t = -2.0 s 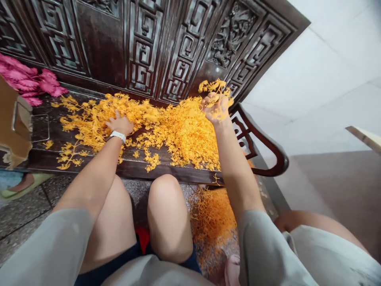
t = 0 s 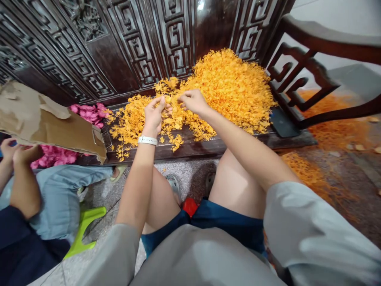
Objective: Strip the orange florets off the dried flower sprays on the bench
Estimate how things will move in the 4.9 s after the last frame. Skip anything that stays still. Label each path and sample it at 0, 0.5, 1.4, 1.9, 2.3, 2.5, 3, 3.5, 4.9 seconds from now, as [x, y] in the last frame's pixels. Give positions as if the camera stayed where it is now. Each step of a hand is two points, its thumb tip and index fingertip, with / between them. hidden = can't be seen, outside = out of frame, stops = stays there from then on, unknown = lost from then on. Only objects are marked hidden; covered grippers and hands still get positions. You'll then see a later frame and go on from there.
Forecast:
orange flower spray: [169, 92] [159, 89] [174, 92] [173, 97] [167, 94] [164, 91] [169, 92] [168, 87] [167, 96]
left hand: [165, 95]/[165, 97] [178, 89]/[176, 90] [183, 86]/[181, 91] [171, 86]/[171, 94] [171, 82]/[172, 90] [169, 82]/[169, 89] [175, 83]/[174, 92] [179, 85]/[175, 91] [168, 85]/[172, 89]
right hand: [177, 95]/[180, 100] [172, 83]/[178, 100] [181, 77]/[187, 92] [173, 69]/[182, 87] [168, 74]/[177, 90] [168, 75]/[174, 88] [170, 74]/[176, 91] [170, 75]/[177, 91] [167, 74]/[175, 89]

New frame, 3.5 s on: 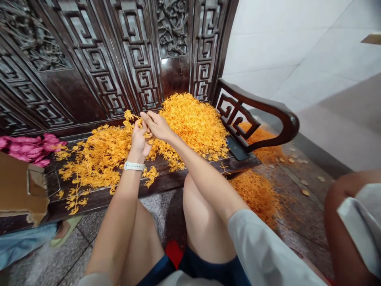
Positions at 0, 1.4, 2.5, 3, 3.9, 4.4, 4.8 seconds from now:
orange flower spray: [137, 122] [136, 129] [130, 124] [129, 124] [121, 120] [122, 121] [122, 124]
left hand: [149, 120]/[144, 124] [137, 118]/[141, 122] [130, 121]/[131, 122] [133, 118]/[135, 128] [114, 116]/[125, 109] [133, 120]/[129, 117] [128, 120]/[124, 119]
right hand: [139, 112]/[146, 125] [135, 110]/[144, 123] [140, 99]/[141, 116] [127, 117]/[138, 132] [173, 102]/[173, 115] [168, 100]/[169, 116] [129, 120]/[137, 128]

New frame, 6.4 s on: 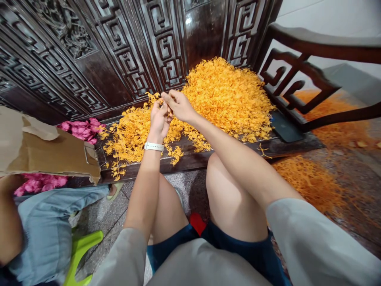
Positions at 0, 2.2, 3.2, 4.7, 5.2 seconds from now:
orange flower spray: [157, 101] [193, 112] [188, 127] [136, 97] [147, 98]
left hand: [167, 99]/[164, 102] [191, 125]/[192, 111] [188, 118]/[190, 119] [145, 114]/[143, 116] [149, 107]/[144, 112]
right hand: [160, 90]/[168, 103] [244, 98]/[239, 97] [200, 138]/[209, 137] [171, 166]/[169, 168] [186, 100]/[199, 89]

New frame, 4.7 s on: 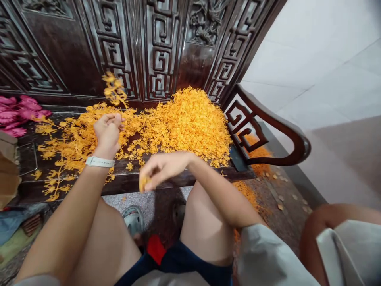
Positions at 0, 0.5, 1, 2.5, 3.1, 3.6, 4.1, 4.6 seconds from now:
orange flower spray: [115, 94] [131, 102] [142, 123] [152, 128] [147, 123] [137, 117] [127, 111] [154, 128]
left hand: [121, 116]/[119, 118] [131, 112]/[123, 115] [141, 120]/[135, 122] [158, 128]/[152, 134] [155, 128]/[151, 130] [152, 136]/[148, 139] [146, 120]/[142, 125] [164, 138]/[162, 141]
right hand: [151, 193]/[146, 192] [173, 116]/[185, 109] [157, 112]/[154, 123] [152, 115]/[161, 131] [153, 115]/[160, 130] [182, 90]/[183, 111] [188, 103]/[185, 115] [163, 108]/[166, 124]

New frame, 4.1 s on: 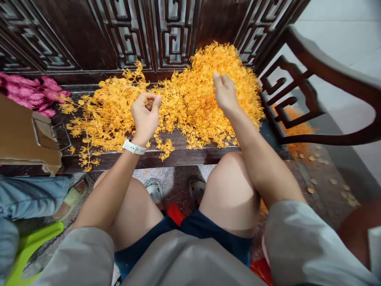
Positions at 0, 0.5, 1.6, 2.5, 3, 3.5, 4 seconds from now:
orange flower spray: [139, 83] [171, 102] [156, 104] [175, 110] [172, 102] [171, 101] [178, 105]
left hand: [162, 93]/[158, 100] [183, 114]/[181, 118] [164, 116]/[163, 119] [183, 122]/[181, 125] [178, 105]/[174, 103] [177, 110]/[172, 109] [162, 97]/[172, 103]
right hand: [214, 65]/[208, 83] [181, 75]/[185, 97] unknown

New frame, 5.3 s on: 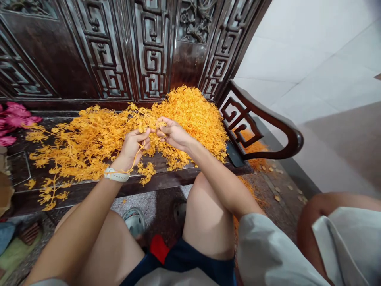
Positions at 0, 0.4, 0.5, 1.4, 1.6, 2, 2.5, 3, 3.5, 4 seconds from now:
orange flower spray: [145, 127] [146, 127] [147, 127] [134, 125] [137, 126] [141, 125] [146, 130] [162, 127] [148, 125] [150, 133]
left hand: [153, 130]/[152, 132] [150, 134]/[147, 138] [154, 134]/[151, 138] [138, 125]/[138, 133] [141, 127]/[142, 134] [146, 130]/[147, 134] [151, 132]/[149, 138] [162, 136]/[158, 143] [151, 134]/[151, 140] [147, 133]/[149, 136]
right hand: [156, 129]/[159, 125] [166, 125]/[168, 126] [166, 124]/[168, 123] [189, 110]/[194, 110] [184, 108]/[189, 111] [178, 109]/[179, 116] [153, 121]/[158, 129] [184, 108]/[184, 112] [189, 110]/[188, 115] [167, 110]/[162, 121]

